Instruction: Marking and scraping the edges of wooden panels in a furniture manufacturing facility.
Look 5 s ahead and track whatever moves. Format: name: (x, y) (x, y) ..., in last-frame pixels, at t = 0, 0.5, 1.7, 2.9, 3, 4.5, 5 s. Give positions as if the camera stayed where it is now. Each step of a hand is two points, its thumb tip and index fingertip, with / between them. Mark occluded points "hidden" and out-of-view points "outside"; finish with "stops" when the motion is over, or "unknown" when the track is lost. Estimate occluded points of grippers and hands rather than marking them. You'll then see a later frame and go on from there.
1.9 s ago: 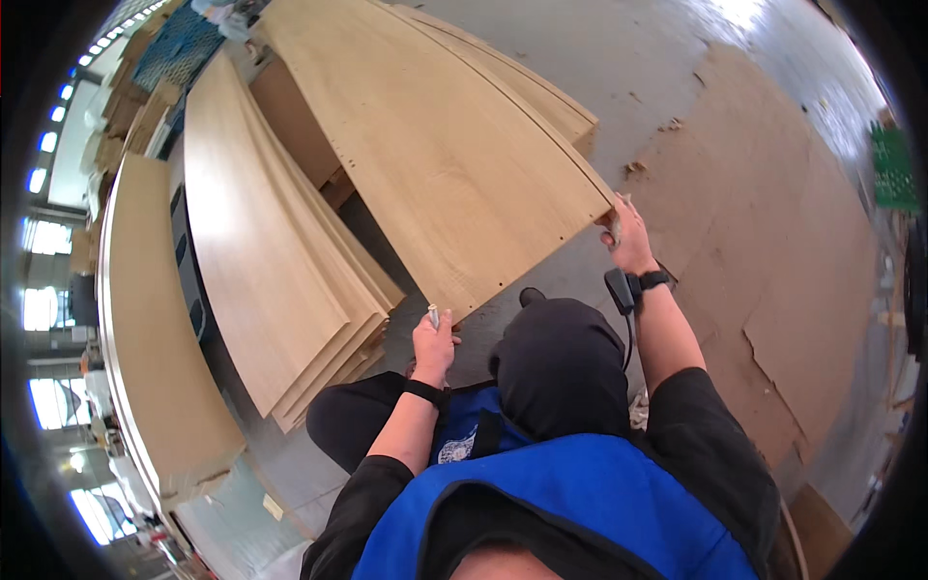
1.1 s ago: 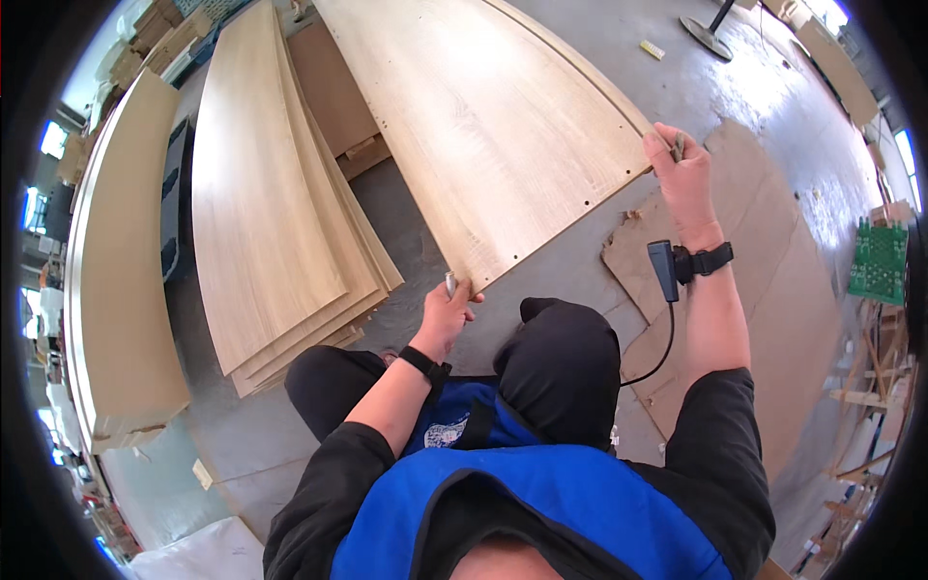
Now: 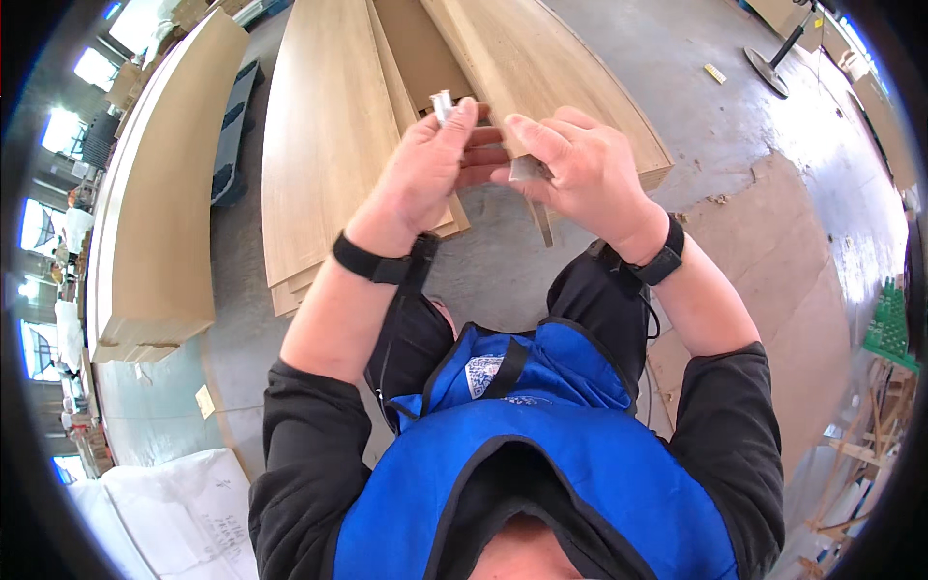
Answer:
long light wooden panel: (486, 65) (427, 136) (359, 141) (343, 96) stops
small silver-white marker stick: (442, 107) (328, 192) (264, 253) (495, 202) (498, 203) (479, 178) (448, 187)
grey metal scraper blade: (528, 170) hidden (495, 221) (697, 202) (697, 199) (655, 172) (657, 173)
left hand: (471, 104)/(491, 121) (353, 192)/(358, 203) (271, 254)/(276, 260) (519, 201)/(515, 203) (517, 202)/(513, 205) (475, 182)/(469, 183) (447, 192)/(440, 195)
right hand: (514, 174)/(512, 128) (559, 227)/(558, 224) (477, 194)/(475, 193) (697, 198)/(698, 197) (693, 194)/(695, 192) (657, 177)/(658, 174) (657, 177)/(659, 174)

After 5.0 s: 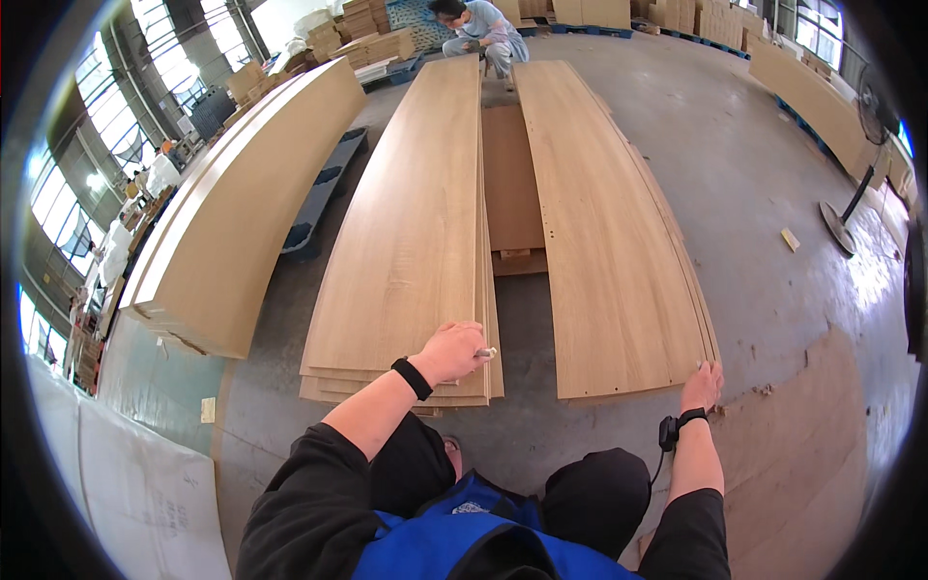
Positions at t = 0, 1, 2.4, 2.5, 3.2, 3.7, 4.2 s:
small silver-white marker stick: (484, 354) (514, 393) (509, 378) (515, 386) (576, 401) (563, 379) (314, 387)
left hand: (482, 359)/(475, 359) (527, 399)/(510, 410) (502, 381)/(507, 366) (507, 388)/(513, 373) (575, 410)/(576, 404) (557, 389)/(558, 385) (321, 383)/(315, 382)
right hand: (701, 372)/(703, 368) (702, 372)/(704, 366) (706, 372)/(710, 365) (707, 373)/(710, 366) (713, 367)/(717, 362) (709, 364)/(714, 362) (694, 304)/(699, 302)

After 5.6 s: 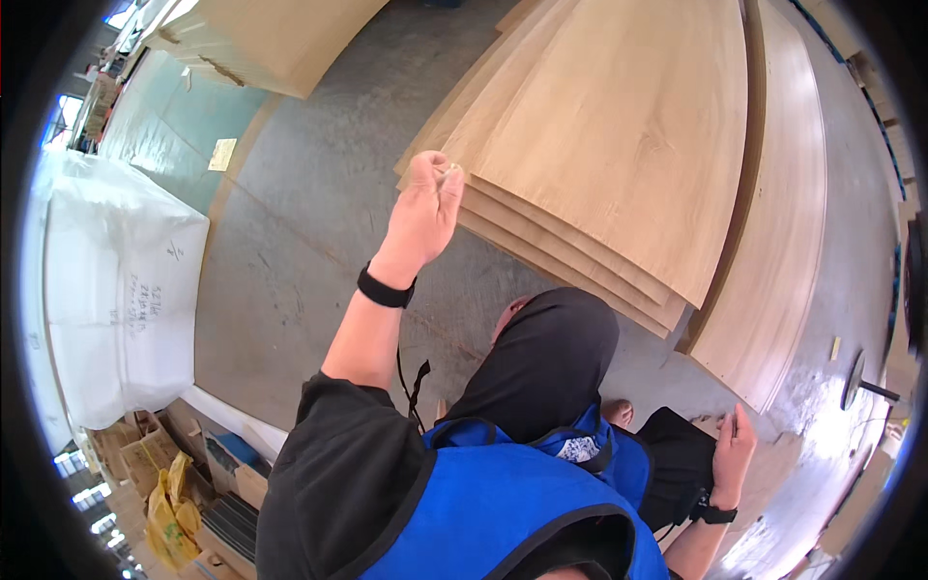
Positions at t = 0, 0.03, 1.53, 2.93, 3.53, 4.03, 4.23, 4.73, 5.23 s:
small silver-white marker stick: (442, 174) (441, 174) (469, 184) (433, 162) (422, 158) (465, 190) (525, 225) (677, 345) (499, 292)
grey metal scraper blade: hidden hidden hidden (727, 416) (727, 413) (754, 443) (751, 440) (760, 452) (713, 392)
left hand: (468, 180)/(458, 168) (464, 179)/(452, 168) (472, 183)/(464, 180) (467, 171)/(466, 166) (450, 171)/(452, 163) (474, 212)/(496, 203) (519, 245)/(534, 241) (694, 366)/(705, 327) (526, 297)/(522, 282)
right hand: (730, 417)/(734, 406) (730, 417)/(734, 406) (726, 414)/(731, 400) (723, 411)/(728, 396) (724, 407)/(727, 395) (752, 436)/(756, 428) (749, 434)/(753, 425) (748, 437)/(752, 416) (688, 387)/(685, 352)

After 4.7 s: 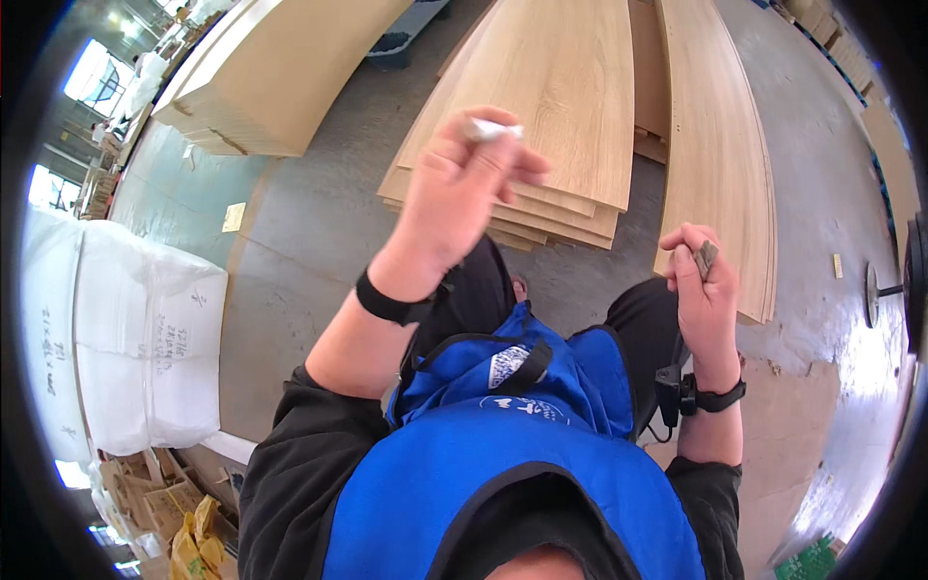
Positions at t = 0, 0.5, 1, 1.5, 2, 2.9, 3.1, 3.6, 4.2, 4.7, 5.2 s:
long light wooden panel: (551, 75) (551, 75) (551, 75) (551, 75) (551, 75) (551, 75) (551, 75) (551, 75) (551, 75) (537, 116) (565, 125)
small silver-white marker stick: (493, 130) (434, 198) (499, 193) (511, 197) (496, 200) (530, 183) (526, 179) (506, 183) (508, 186) (448, 135) (478, 152)
grey metal scraper blade: (705, 260) (624, 224) (574, 252) (570, 260) (556, 214) (559, 184) (549, 184) (524, 186) (524, 190) (537, 203) (560, 236)
left hand: (505, 133)/(517, 125) (451, 195)/(449, 191) (509, 192)/(504, 187) (520, 196)/(515, 186) (491, 197)/(498, 181) (541, 192)/(529, 187) (539, 190)/(526, 184) (520, 193)/(506, 185) (519, 200)/(508, 182) (453, 132)/(450, 119) (481, 150)/(476, 133)
right hand: (679, 247)/(670, 227) (593, 222)/(583, 202) (558, 248)/(556, 229) (563, 259)/(563, 232) (554, 223)/(559, 208) (553, 187)/(552, 181) (546, 187)/(544, 179) (532, 196)/(529, 181) (536, 196)/(535, 184) (538, 212)/(541, 198) (560, 231)/(546, 249)

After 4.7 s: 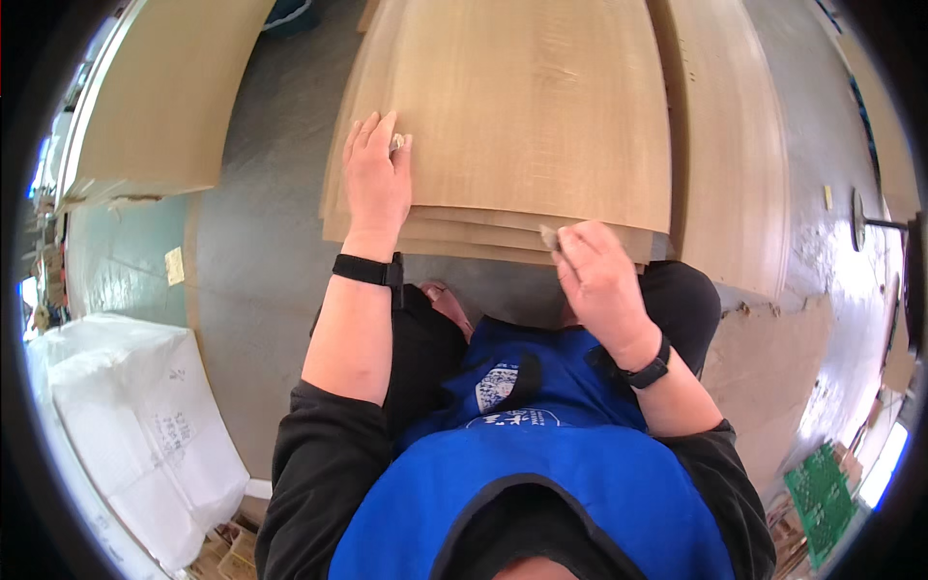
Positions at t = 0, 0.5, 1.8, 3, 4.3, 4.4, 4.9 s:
long light wooden panel: (529, 94) (565, 101) (569, 114) stops
small silver-white marker stick: (396, 144) (446, 158) stops
grey metal scraper blade: (555, 245) (582, 270) (571, 266) (580, 265) (571, 254) (560, 253) (568, 263)
left hand: (402, 137)/(392, 116) (449, 154)/(437, 129) stops
right hand: (558, 258)/(561, 238) (583, 265)/(566, 289) (583, 245)/(561, 262) (593, 242)/(568, 254) (581, 232)/(557, 238) (573, 233)/(549, 241) (576, 248)/(553, 264)

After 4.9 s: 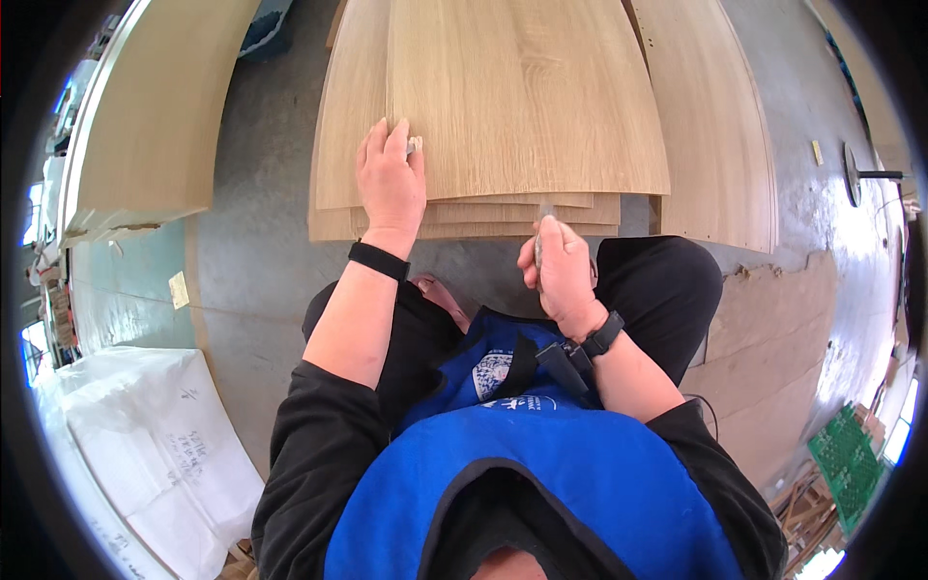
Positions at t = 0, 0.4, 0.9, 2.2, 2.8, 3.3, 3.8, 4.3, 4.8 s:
small silver-white marker stick: (413, 145) (415, 141) hidden (420, 143) (410, 141) (414, 140) (416, 138) (418, 136) (453, 155)
grey metal scraper blade: (542, 232) (550, 222) (533, 224) (549, 227) (503, 224) (531, 214) (511, 227) (532, 223) (623, 212)
right hand: (548, 216)/(528, 235) (561, 204)/(541, 227) (540, 203)/(519, 218) (552, 201)/(533, 216) (519, 202)/(496, 220) (535, 191)/(513, 210) (520, 205)/(499, 228) (537, 202)/(517, 215) (636, 188)/(608, 199)

